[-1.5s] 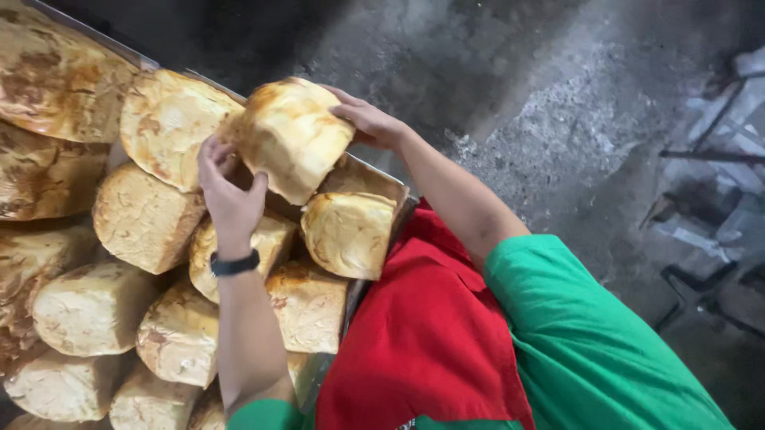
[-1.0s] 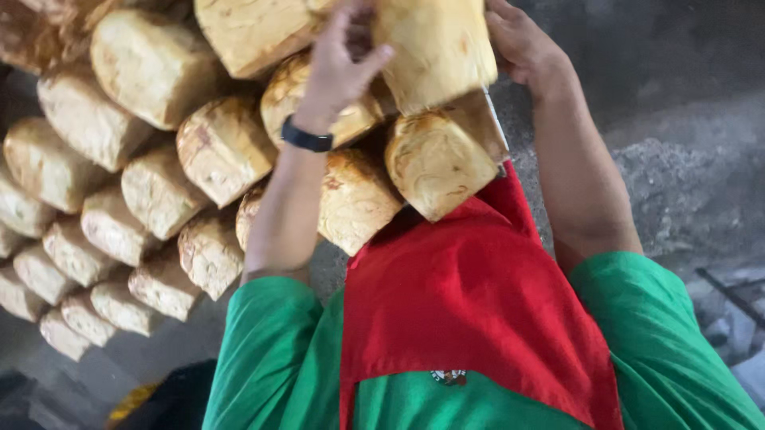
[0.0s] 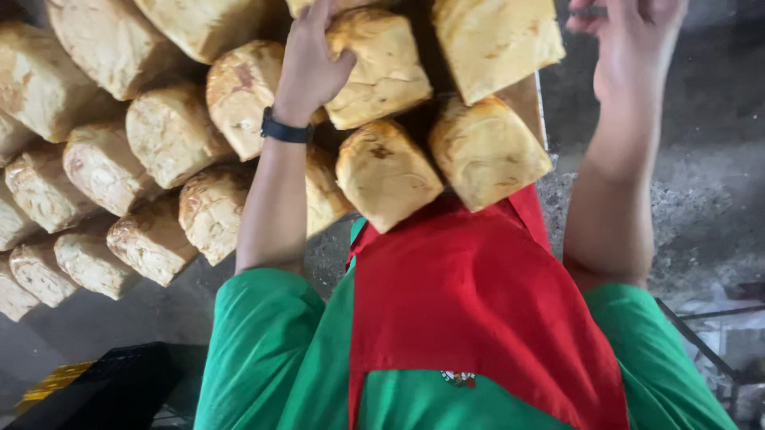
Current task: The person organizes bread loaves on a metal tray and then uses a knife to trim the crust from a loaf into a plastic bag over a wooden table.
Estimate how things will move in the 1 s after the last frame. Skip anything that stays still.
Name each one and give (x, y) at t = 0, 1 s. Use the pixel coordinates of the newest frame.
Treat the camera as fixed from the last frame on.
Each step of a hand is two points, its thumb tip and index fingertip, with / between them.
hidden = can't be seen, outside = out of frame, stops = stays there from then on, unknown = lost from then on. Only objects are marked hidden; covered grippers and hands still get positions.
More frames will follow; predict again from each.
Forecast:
left hand: (360, 52)/(341, 6) (323, 90)/(299, 35)

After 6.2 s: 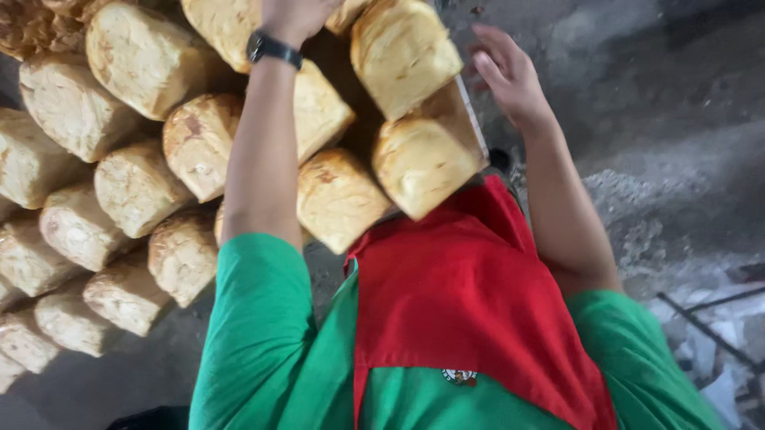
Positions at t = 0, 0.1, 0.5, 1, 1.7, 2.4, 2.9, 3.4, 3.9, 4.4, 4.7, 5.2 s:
right hand: (482, 61)/(482, 37) (531, 70)/(527, 55) (740, 100)/(728, 95) outside outside outside outside outside unknown

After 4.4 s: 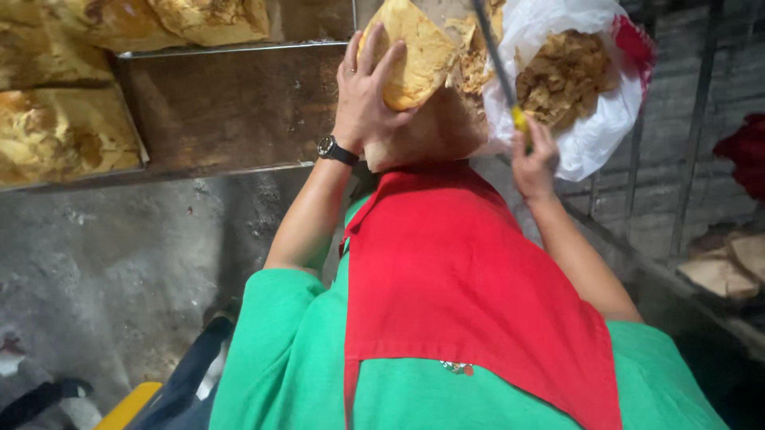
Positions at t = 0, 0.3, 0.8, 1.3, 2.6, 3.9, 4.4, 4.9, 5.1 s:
square golden bread loaf: (409, 53) (415, 56) (402, 65) (409, 72) (416, 94) (420, 75) (426, 76) stops
knife with yellow and green handle: (507, 86) (462, 76) (532, 57) (488, 5) (480, 87) (531, 56) (500, 121) (498, 107) (482, 95)
left hand: (411, 109)/(400, 43) (417, 109)/(407, 45) (396, 130)/(336, 60) (347, 92)/(370, 84) (398, 82)/(383, 54) (419, 115)/(370, 51) (422, 108)/(374, 44) (425, 115)/(376, 54) (424, 118)/(378, 57)
right hand: (513, 131)/(521, 115) (445, 89)/(461, 81) (513, 80)/(516, 54) (466, 31)/(460, 33) (506, 120)/(516, 99) (526, 77)/(537, 66) (529, 154)/(538, 137) (519, 142)/(526, 129) (510, 132)/(518, 119)

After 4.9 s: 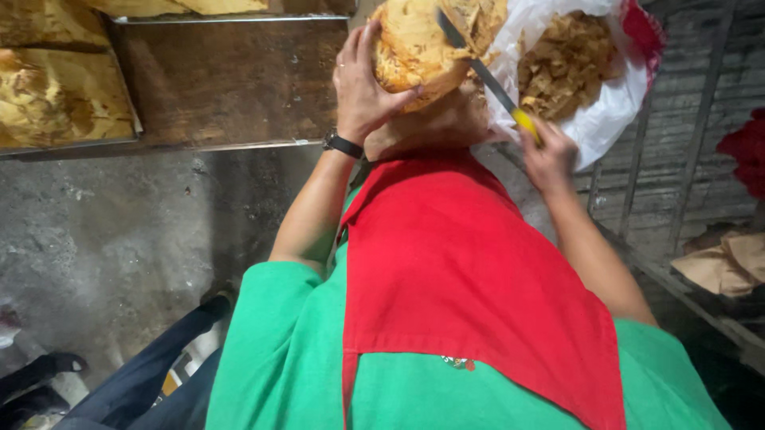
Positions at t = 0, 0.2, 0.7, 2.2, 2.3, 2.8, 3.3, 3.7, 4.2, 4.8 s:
square golden bread loaf: (422, 50) (424, 54) (424, 53) (340, 98) (336, 92) outside outside stops
knife with yellow and green handle: (496, 90) (480, 76) (476, 50) (540, 13) stops
left hand: (420, 92)/(372, 25) (419, 96)/(374, 28) (429, 104)/(384, 31) (335, 155)/(276, 100) (327, 145)/(264, 85) (316, 39)/outside (327, 26)/outside (321, 21)/outside (268, 76)/(231, 59) outside
right hand: (515, 127)/(523, 113) (506, 116)/(516, 104) (465, 67)/(478, 63) (397, 100)/(380, 107) (395, 87)/(373, 92) outside outside outside outside outside

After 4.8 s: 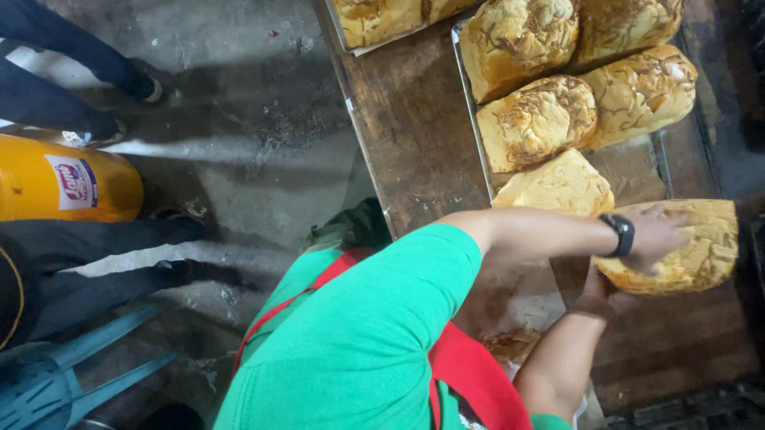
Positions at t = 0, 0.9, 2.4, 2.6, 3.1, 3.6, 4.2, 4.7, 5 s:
crusty golden bread loaf: (672, 246) (469, 310) outside outside outside outside outside outside outside
knife with yellow and green handle: (544, 388) (544, 388) (543, 401) (539, 422) (494, 338) (490, 376) (517, 359) (514, 373) (513, 381)
left hand: (655, 275)/(697, 240) (473, 321)/(501, 272) (457, 302)/(491, 282) (463, 320)/(486, 288) (468, 319)/(488, 295) (461, 343)/(485, 324) (455, 350)/(480, 334) (447, 354)/(477, 339) (458, 346)/(493, 325)
right hand: (660, 270)/(655, 241) (456, 332)/(503, 331) (515, 429)/outside outside (476, 394)/(492, 395) (474, 409)/(493, 413) (483, 372)/(506, 380) unknown

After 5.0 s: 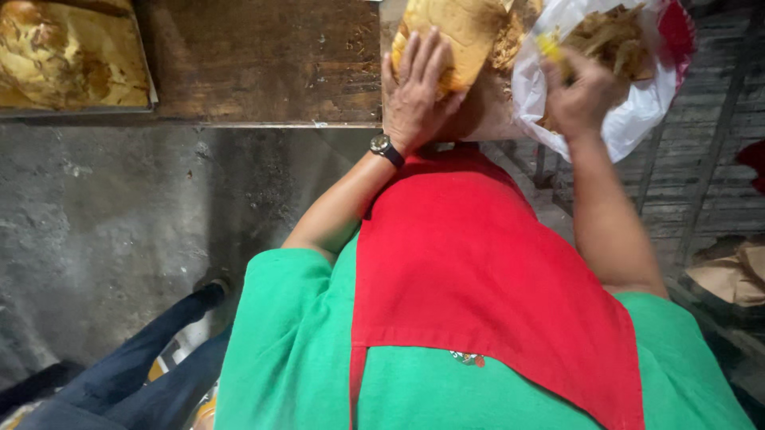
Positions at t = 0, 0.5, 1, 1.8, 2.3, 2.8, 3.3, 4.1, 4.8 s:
crusty golden bread loaf: (448, 42) (443, 46) (452, 42) (456, 53) (423, 65) (435, 63) (440, 66) (440, 83) (450, 43)
knife with yellow and green handle: (538, 38) (525, 63) (559, 79) outside (470, 33) (483, 60) (495, 51) (502, 22) (501, 44)
left hand: (464, 93)/(443, 40) (456, 89)/(442, 39) (458, 94)/(446, 46) (403, 79)/(391, 45) (368, 63)/(362, 51) (405, 64)/(389, 35) (411, 66)/(398, 38) (417, 98)/(402, 62) (455, 66)/(404, 5)
right hand: (546, 59)/(557, 48) (552, 99)/(566, 85) (568, 129)/(580, 121) outside (493, 66)/(503, 45) (521, 91)/(534, 67) (521, 78)/(533, 59) (472, 38)/(476, 47) (523, 78)/(538, 72)

